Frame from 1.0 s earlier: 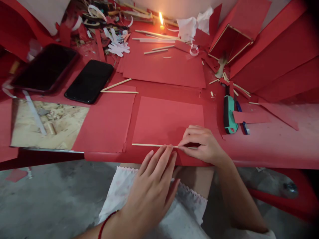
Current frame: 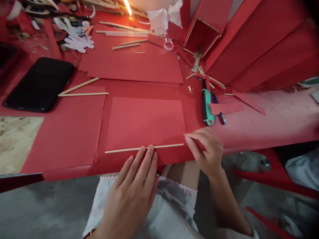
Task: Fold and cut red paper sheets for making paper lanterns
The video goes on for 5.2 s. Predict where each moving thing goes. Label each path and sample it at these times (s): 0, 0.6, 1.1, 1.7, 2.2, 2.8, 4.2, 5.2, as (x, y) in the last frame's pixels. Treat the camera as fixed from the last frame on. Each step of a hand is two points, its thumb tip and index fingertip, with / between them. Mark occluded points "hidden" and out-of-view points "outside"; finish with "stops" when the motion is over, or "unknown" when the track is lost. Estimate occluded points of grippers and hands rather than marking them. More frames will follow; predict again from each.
green and black utility knife: (207, 105) (207, 105) (207, 105) (207, 105) (207, 105) (207, 105) (217, 94) (193, 167)
left hand: (155, 175)/(157, 154) (157, 177)/(158, 153) (156, 176)/(158, 153) (159, 173)/(161, 150) (160, 168)/(163, 147) (175, 169)/(180, 143) (176, 159)/(185, 141) (177, 160)/(180, 139)
right hand: (189, 137)/(184, 138) (184, 144)/(181, 145) (184, 144)/(182, 147) (184, 144)/(181, 146) (180, 152)/(177, 142) (183, 153)/(178, 143) (216, 93)/(219, 97) (198, 176)/(194, 149)

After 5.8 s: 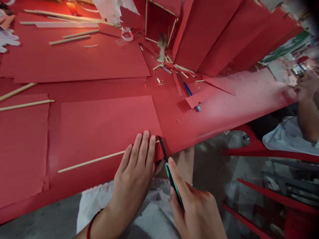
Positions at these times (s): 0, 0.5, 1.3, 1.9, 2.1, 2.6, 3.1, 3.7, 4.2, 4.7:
small red paper sheet: (109, 130) (109, 130) (109, 130) (109, 130) (109, 130) (109, 130) (128, 130) (134, 135) (130, 87) (109, 65)
long thin wooden stick: (110, 156) (110, 156) (111, 156) (110, 155) (110, 155) (110, 155) (112, 153) (109, 147) outside hidden
green and black utility knife: (172, 179) (170, 176) (172, 187) (172, 193) (176, 192) (193, 137) (176, 118) (181, 124) (180, 100) hidden
left hand: (153, 159)/(154, 138) (150, 159)/(155, 138) (150, 159)/(155, 138) (150, 159)/(155, 138) (149, 160)/(156, 138) (153, 161)/(154, 139) (145, 170)/(151, 166) (131, 164)/(145, 170) unknown
right hand: (179, 192)/(171, 159) (174, 185)/(165, 155) (180, 198)/(169, 165) (179, 205)/(172, 170) (183, 205)/(174, 170) (195, 142)/(195, 129) (175, 127)/(174, 117) (175, 132)/(181, 132) (172, 103)/(174, 93) (117, 65)/(123, 63)

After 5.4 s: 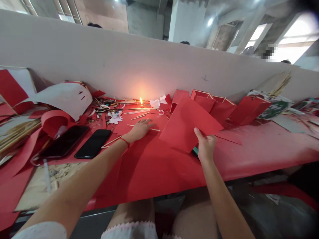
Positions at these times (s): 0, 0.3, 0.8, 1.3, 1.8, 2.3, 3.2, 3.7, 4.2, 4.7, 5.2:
small red paper sheet: (188, 125) (180, 129) (173, 130) (169, 143) (158, 171) (168, 155) stops
green and black utility knife: (196, 152) (196, 152) (196, 152) (196, 152) (196, 152) (196, 152) (181, 140) (186, 140) (206, 143) (173, 160) (160, 164)
left hand: (154, 128)/(156, 126) (158, 118)/(165, 122) (164, 134)/(166, 132) (158, 141)/(162, 137) (155, 154)/(166, 154) (150, 138)/(158, 137) (159, 148)/(166, 147) stops
right hand: (196, 128)/(195, 128) (186, 130)/(185, 128) (175, 139)/(174, 135) (182, 143)/(181, 137) (178, 150)/(179, 145) (181, 154)/(193, 144) (190, 146)/(196, 140) (190, 147)/(199, 145) (208, 144)/(214, 125) (186, 159)/(177, 158) (165, 171)/(161, 163)

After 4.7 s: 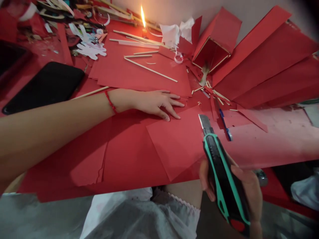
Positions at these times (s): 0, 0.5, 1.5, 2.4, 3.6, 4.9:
green and black utility knife: (223, 176) (189, 177) hidden (182, 170) (180, 183) (189, 195)
left hand: (168, 120)/(178, 120) (169, 120)/(177, 120) (170, 114)/(183, 113) (140, 141)/(157, 134) (136, 139)/(155, 138) (138, 138)/(153, 134)
right hand: (229, 161)/(200, 145) (182, 168)/(171, 144) unknown

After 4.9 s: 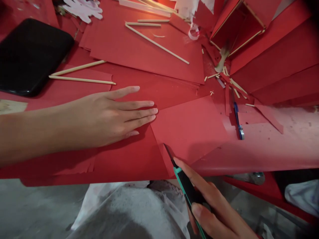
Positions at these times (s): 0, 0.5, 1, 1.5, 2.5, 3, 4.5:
green and black utility knife: (190, 196) (195, 207) (200, 219) (203, 226) (202, 231) (215, 205) (182, 161)
left hand: (135, 127)/(154, 123) (131, 125)/(154, 122) (135, 129)/(154, 121) (130, 124)/(151, 122) (129, 122)/(153, 120) (132, 125)/(153, 121) (125, 114)/(151, 113)
right hand: (192, 203)/(182, 165) (195, 222)/(185, 176) (200, 237)/(187, 187) outside/(189, 193) outside/(190, 198) (229, 215)/(198, 166) (183, 157)/(176, 134)

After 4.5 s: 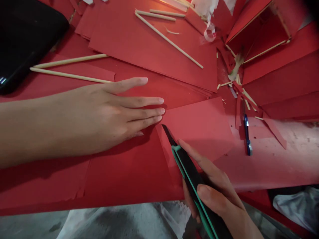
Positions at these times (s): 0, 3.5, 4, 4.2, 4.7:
green and black utility knife: (194, 186) hidden hidden hidden outside
left hand: (130, 125)/(158, 122) (144, 151)/(162, 126) (147, 155)/(160, 123) stops

